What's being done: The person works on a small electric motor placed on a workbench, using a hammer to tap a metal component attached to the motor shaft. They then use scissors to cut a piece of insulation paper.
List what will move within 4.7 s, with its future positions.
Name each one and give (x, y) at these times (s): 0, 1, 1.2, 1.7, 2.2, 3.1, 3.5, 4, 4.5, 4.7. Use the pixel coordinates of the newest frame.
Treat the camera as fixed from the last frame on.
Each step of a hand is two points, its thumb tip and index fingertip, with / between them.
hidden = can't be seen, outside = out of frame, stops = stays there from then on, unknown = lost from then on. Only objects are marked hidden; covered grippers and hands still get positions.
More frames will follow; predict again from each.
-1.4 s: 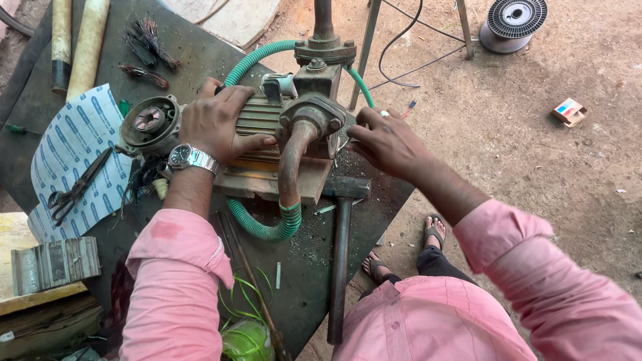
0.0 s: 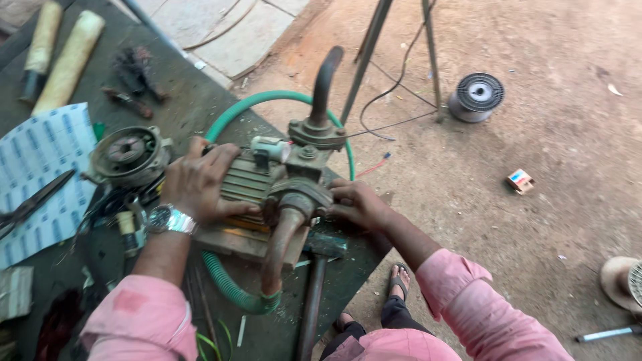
electric pump motor with bent pipes: (269, 183) (274, 183) (273, 184) (271, 194) (270, 203) (270, 204) (268, 200) (270, 190) (261, 191) (262, 191)
left hand: (261, 211)/(238, 152) (261, 209)/(238, 149) (263, 211)/(238, 149) (261, 222)/(232, 158) (259, 230)/(229, 162) (250, 232)/(226, 167) (313, 265)/(272, 228) (308, 248)/(275, 232) (298, 245)/(266, 242) (305, 244)/(270, 240)
right hand: (330, 212)/(325, 202) (336, 169)/(334, 151) (333, 171)/(330, 151) (330, 181)/(315, 166) (327, 183)/(318, 172) (336, 185)/(324, 169) (331, 188)/(311, 178) (330, 191)/(320, 187) (320, 192)/(299, 189) (325, 196)/(298, 190)

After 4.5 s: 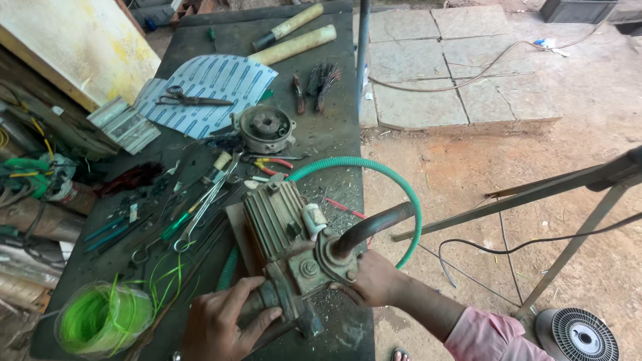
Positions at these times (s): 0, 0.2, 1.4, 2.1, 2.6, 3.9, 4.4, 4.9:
electric pump motor with bent pipes: (294, 246) (294, 246) (295, 252) (283, 262) (282, 265) (244, 265) (234, 276) (275, 255)
small open-ended spanner: hidden hidden (356, 289) (328, 294) (308, 298) hidden hidden (317, 305)
left hand: (276, 308)/(262, 279) (279, 313)/(265, 281) (279, 312)/(267, 282) (255, 314)/(263, 283) (254, 319)/(264, 283) (243, 324)/(253, 296) (234, 332)/(244, 302) (252, 315)/(247, 311)
right hand: (332, 285)/(323, 265) (333, 290)/(322, 264) (358, 296)/(360, 295) (307, 302)/(296, 302) (305, 298)/(292, 314) (302, 300)/(294, 293) (321, 312)/(315, 309) (321, 320)/(324, 308)

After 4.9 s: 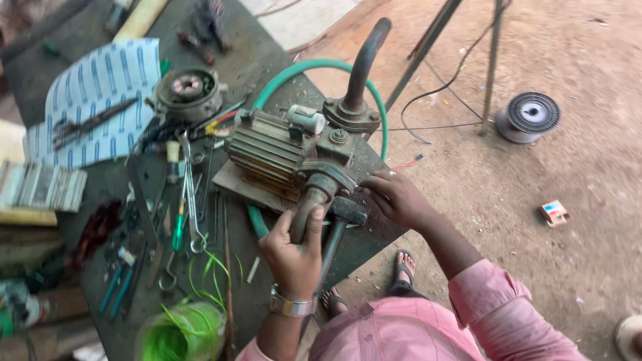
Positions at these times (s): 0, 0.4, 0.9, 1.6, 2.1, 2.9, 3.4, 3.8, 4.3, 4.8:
left hand: (318, 209)/(309, 217) (320, 209)/(304, 232) (325, 211)/(308, 232) (323, 221)/(309, 236) (329, 215)/(312, 241) (323, 223)/(311, 243) (321, 218)/(309, 239) (322, 220)/(310, 242) (321, 222)/(309, 245) (324, 219)/(310, 239)
right hand: (367, 194)/(362, 184) (366, 181)/(358, 174) (362, 192)/(364, 183) (359, 194)/(334, 182) (365, 198)/(347, 191) (365, 197)/(353, 192) (366, 184)/(374, 183) (368, 184)/(370, 182) (366, 189)/(341, 176) (380, 166)/(383, 168)

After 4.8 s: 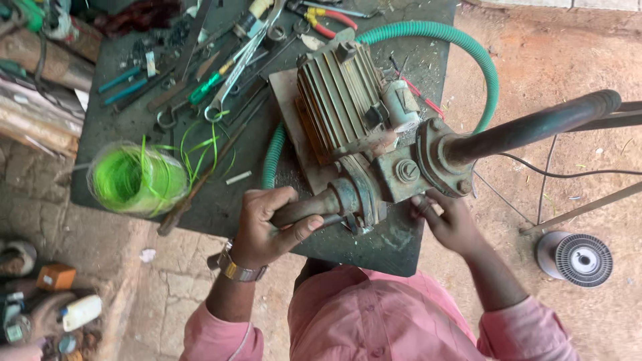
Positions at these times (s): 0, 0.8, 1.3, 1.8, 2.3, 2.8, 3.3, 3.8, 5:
electric pump motor with bent pipes: (363, 135) (354, 144) (341, 145) (348, 143) (354, 138) (356, 136) (353, 140) (355, 137) (308, 187)
steel-handled hammer: (331, 221) (331, 221) (331, 221) (331, 221) (331, 221) (331, 221) (331, 221) (331, 221) (289, 248)
left hand: (318, 224)/(294, 221) (313, 223)/(290, 222) (287, 222)/(288, 218) (284, 224)/(296, 222) (282, 218)/(288, 222) (283, 218)/(289, 222) (283, 219)/(282, 223) (282, 218)/(287, 221) (284, 224)/(292, 228)
right hand: (415, 203)/(417, 206) (358, 238)/(369, 214) (300, 237)/(300, 234) (293, 233)/(295, 233) (352, 233)/(364, 215) (350, 245)/(370, 214) (338, 233)/(361, 211) (341, 249)/(354, 214) (274, 242)/(321, 236)

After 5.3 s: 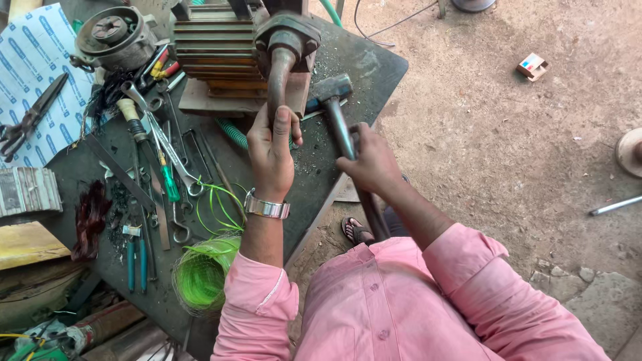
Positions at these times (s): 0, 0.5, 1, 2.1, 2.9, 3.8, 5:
electric pump motor with bent pipes: (246, 48) (239, 29) outside (251, 19) (253, 23) (255, 21) (253, 27)
steel-handled hammer: (347, 145) (376, 139) (355, 115) (346, 89) (335, 114) (347, 99) (340, 104)
left hand: (282, 111)/(296, 124) (273, 74)/(285, 93) (270, 8)/(276, 39) (283, 84)/(269, 98) (291, 95)/(263, 104) stops
right hand: (342, 163)/(354, 133) (374, 165)/(377, 141) (373, 142)/(350, 113) (355, 114)/(314, 104) (339, 137)/(301, 127) (354, 121)/(316, 109) (347, 122)/(310, 109)

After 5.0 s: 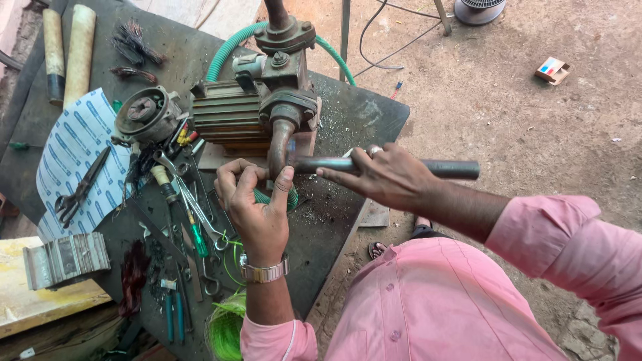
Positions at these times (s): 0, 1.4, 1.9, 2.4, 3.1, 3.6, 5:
electric pump motor with bent pipes: (256, 105) (256, 97) (251, 97) (249, 108) (295, 132) (287, 132) (306, 126)
steel-handled hammer: (341, 165) (415, 162) (358, 201) (248, 230) (246, 224) stops
left hand: (296, 166)/(271, 173) (280, 157)/(278, 156) (279, 134)/(279, 155) (284, 158)/(287, 171) (322, 206)/(321, 225) (295, 169)/(296, 170) (291, 162)/(312, 181)
right hand: (352, 176)/(316, 168) (425, 169)/(390, 155) (380, 207)/(338, 211) (328, 241)/(315, 236) (382, 95)/(367, 79) (353, 80)/(326, 97) (354, 70)/(359, 121)

